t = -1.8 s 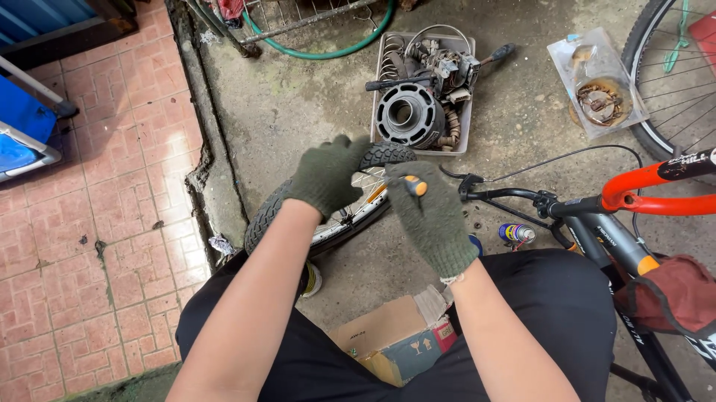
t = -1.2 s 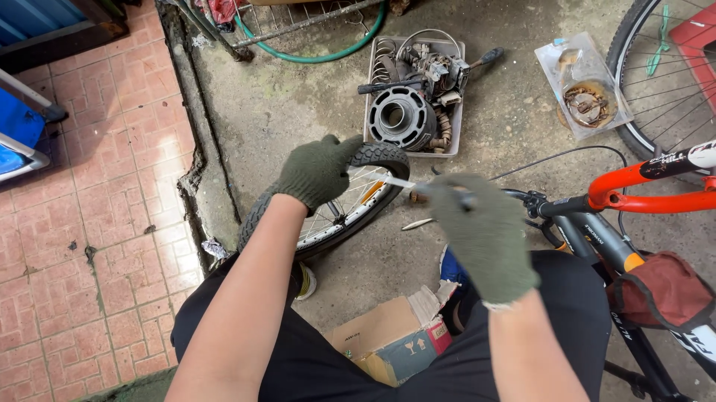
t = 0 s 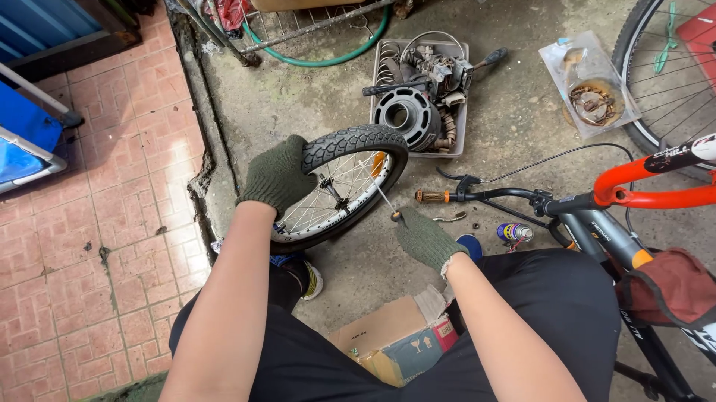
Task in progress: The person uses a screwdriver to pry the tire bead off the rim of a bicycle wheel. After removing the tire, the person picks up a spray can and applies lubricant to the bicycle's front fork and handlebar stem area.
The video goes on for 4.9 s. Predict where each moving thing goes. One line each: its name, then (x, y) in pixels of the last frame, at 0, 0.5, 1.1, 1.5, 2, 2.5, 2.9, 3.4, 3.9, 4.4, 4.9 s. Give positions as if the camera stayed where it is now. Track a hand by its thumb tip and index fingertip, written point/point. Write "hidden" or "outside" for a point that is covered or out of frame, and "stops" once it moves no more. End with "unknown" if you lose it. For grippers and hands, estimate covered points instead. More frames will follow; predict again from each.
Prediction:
small bicycle wheel with black tire: (323, 188) (329, 190) (332, 193) (332, 194) (331, 193) (328, 196) (338, 199) (323, 204) (316, 201) (338, 196) (337, 199)
screwdriver with orange and gray handle: (395, 212) (375, 216) (363, 211) (364, 209) (363, 205) (391, 195) (411, 173) (384, 190) (417, 187) (405, 223) (390, 221)
left hand: (307, 179)/(302, 150) (333, 171)/(326, 142) (336, 174)/(330, 148) (335, 175)/(327, 150) (333, 176)/(324, 150) (331, 179)/(318, 157) (339, 195)/(325, 168) (337, 180)/(350, 151) (332, 176)/(338, 150) (343, 181)/(340, 156) (337, 186)/(317, 162)
right hand: (397, 225)/(397, 216) (379, 231)/(377, 224) (358, 221)/(356, 215) (356, 219)/(351, 214) (351, 218)/(351, 213) (397, 216)/(401, 191) (409, 166)/(424, 150) (388, 197)/(395, 175) (427, 196)/(431, 180) (417, 235)/(419, 234) (395, 237)/(397, 234)

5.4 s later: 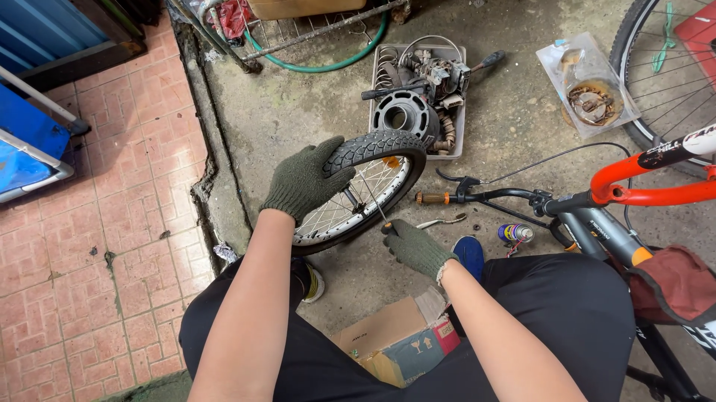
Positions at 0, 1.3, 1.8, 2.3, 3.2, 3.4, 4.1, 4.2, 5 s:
small bicycle wheel with black tire: (343, 193) (346, 193) (343, 194) (339, 196) (326, 196) (327, 197) stops
screwdriver with orange and gray handle: (386, 220) (421, 170) (396, 189) (424, 222) (387, 219) (378, 220) (363, 222) (360, 222) (353, 222)
left hand: (348, 174)/(339, 141) (347, 187)/(343, 151) (350, 173)/(360, 137) (343, 173)/(347, 143) (330, 170)/(337, 143) (331, 172)/(337, 144) (333, 172)/(333, 146) (334, 173)/(335, 146) (340, 172)/(340, 146)
right hand: (388, 235)/(387, 232) (413, 173)/(423, 156) (388, 199)/(389, 180) (430, 233)/(435, 212) (391, 228)/(389, 223) (382, 230)/(381, 221) (365, 234)/(360, 227) (360, 234)/(355, 227) (350, 231)/(349, 228)

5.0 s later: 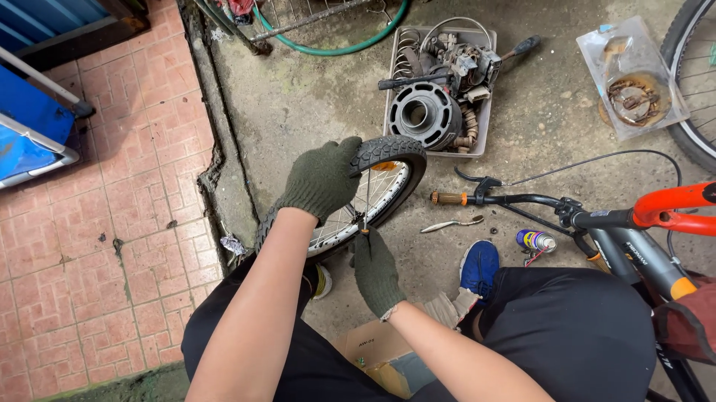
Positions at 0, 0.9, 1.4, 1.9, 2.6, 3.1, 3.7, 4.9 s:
small bicycle wheel with black tire: (343, 199) (344, 203) (341, 202) (363, 207) (366, 203) (367, 201) (369, 196) (359, 205)
screwdriver with orange and gray handle: (365, 224) (431, 175) (418, 204) (462, 234) (431, 222) (418, 216) (387, 213) (401, 223)
left hand: (353, 173)/(354, 145) (363, 179)/(357, 157) (364, 172)/(359, 147) (368, 195)/(373, 164) (356, 188)/(358, 148) (373, 174)/(350, 149) (364, 181)/(349, 156) (364, 182)/(352, 143)
right hand: (361, 235)/(360, 230) (431, 176)/(434, 167) (412, 207)/(411, 185) (476, 246)/(468, 233) (433, 230)/(435, 218) (420, 232)/(421, 216) (387, 221)/(386, 215) (399, 237)/(395, 205)

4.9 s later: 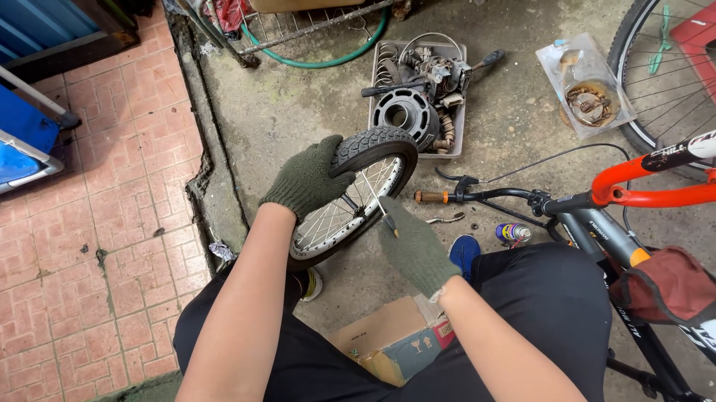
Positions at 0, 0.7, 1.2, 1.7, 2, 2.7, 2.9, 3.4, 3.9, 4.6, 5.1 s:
small bicycle wheel with black tire: (345, 199) (354, 200) (353, 199) (332, 206) (333, 205) (342, 194) (342, 193) (341, 193) (343, 197) (351, 203) (343, 201)
screwdriver with orange and gray handle: (385, 214) (431, 173) (408, 199) (437, 194) (410, 231) (382, 221) (379, 221) (363, 216) (354, 211) (414, 166) (390, 201)
left hand: (349, 176)/(337, 141) (352, 183)/(351, 151) (349, 182)/(358, 142) (334, 179)/(330, 150) (346, 176)/(355, 145) (336, 184)/(336, 144) (338, 170)/(329, 143) (332, 158)/(327, 143) (349, 178)/(333, 145) (348, 199)/(342, 168) (343, 176)/(339, 150)
right hand: (383, 227)/(379, 198) (435, 169)/(443, 154) (413, 204)/(408, 182) (444, 210)/(445, 179) (415, 239)/(415, 230) (388, 229)/(382, 222) (385, 229)/(381, 221) (368, 224)/(364, 215) (356, 224)/(353, 208) (408, 169)/(420, 157) (403, 226)/(413, 196)

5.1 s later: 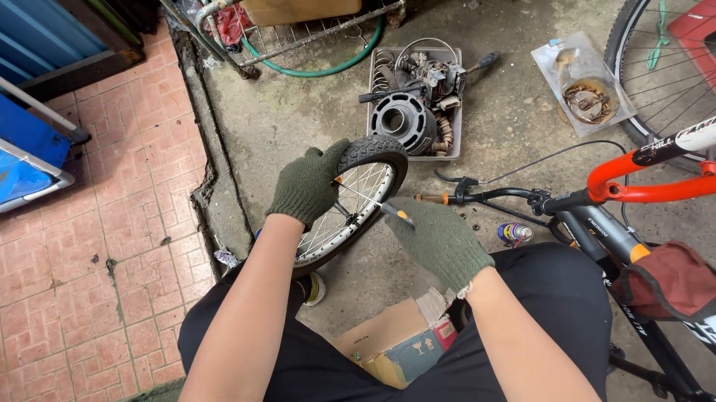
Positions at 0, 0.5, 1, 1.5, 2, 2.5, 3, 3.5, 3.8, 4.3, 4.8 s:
screwdriver with orange and gray handle: (383, 205) (414, 211) (376, 217) (363, 227) (360, 226) (368, 222) (414, 184) (403, 216) (442, 214) (387, 241) (369, 221)
left hand: (338, 181)/(334, 156) (329, 181)/(331, 152) (328, 184)/(331, 151) (327, 184)/(333, 150) (333, 189)/(338, 154) (332, 190)/(335, 153) (343, 199)/(345, 167) (354, 189)/(362, 159) (351, 191)/(358, 164) (323, 188)/(312, 156) (325, 160)/(313, 163)
right hand: (396, 230)/(406, 200) (425, 227)/(421, 204) (378, 231)/(378, 224) (382, 230)/(372, 231) (373, 222)/(366, 224) (368, 230)/(370, 211) (405, 186)/(412, 177) (406, 235)/(397, 216) (466, 228)/(455, 213) (398, 254)/(388, 235) (372, 230)/(371, 221)

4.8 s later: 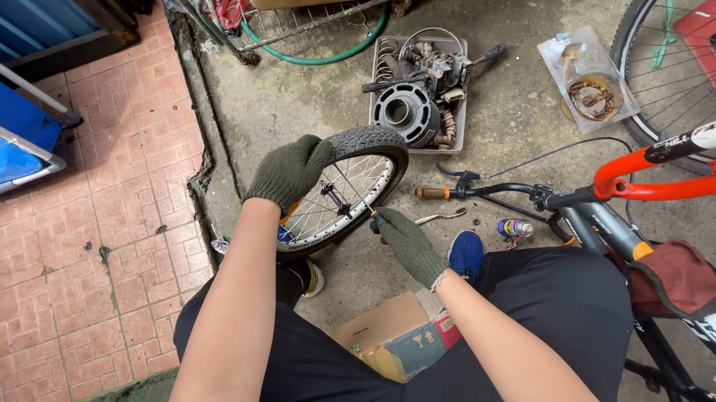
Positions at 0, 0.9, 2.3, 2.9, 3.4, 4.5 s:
small bicycle wheel with black tire: (328, 193) (330, 192) (343, 201) (345, 204) (352, 199) (346, 191)
screwdriver with orange and gray handle: (371, 210) (364, 215) (417, 173) (413, 186) (419, 181) (382, 212)
left hand: (330, 146)/(317, 150) (328, 142)/(318, 150) (359, 169)/(338, 168) (361, 184)/(369, 151) (354, 189)/(369, 149) (325, 178)/(338, 132)
right hand: (375, 219)/(373, 209) (368, 229)/(364, 218) (409, 171)/(418, 159) (398, 174)/(402, 175) (423, 184)/(431, 170) (381, 228)/(388, 225)

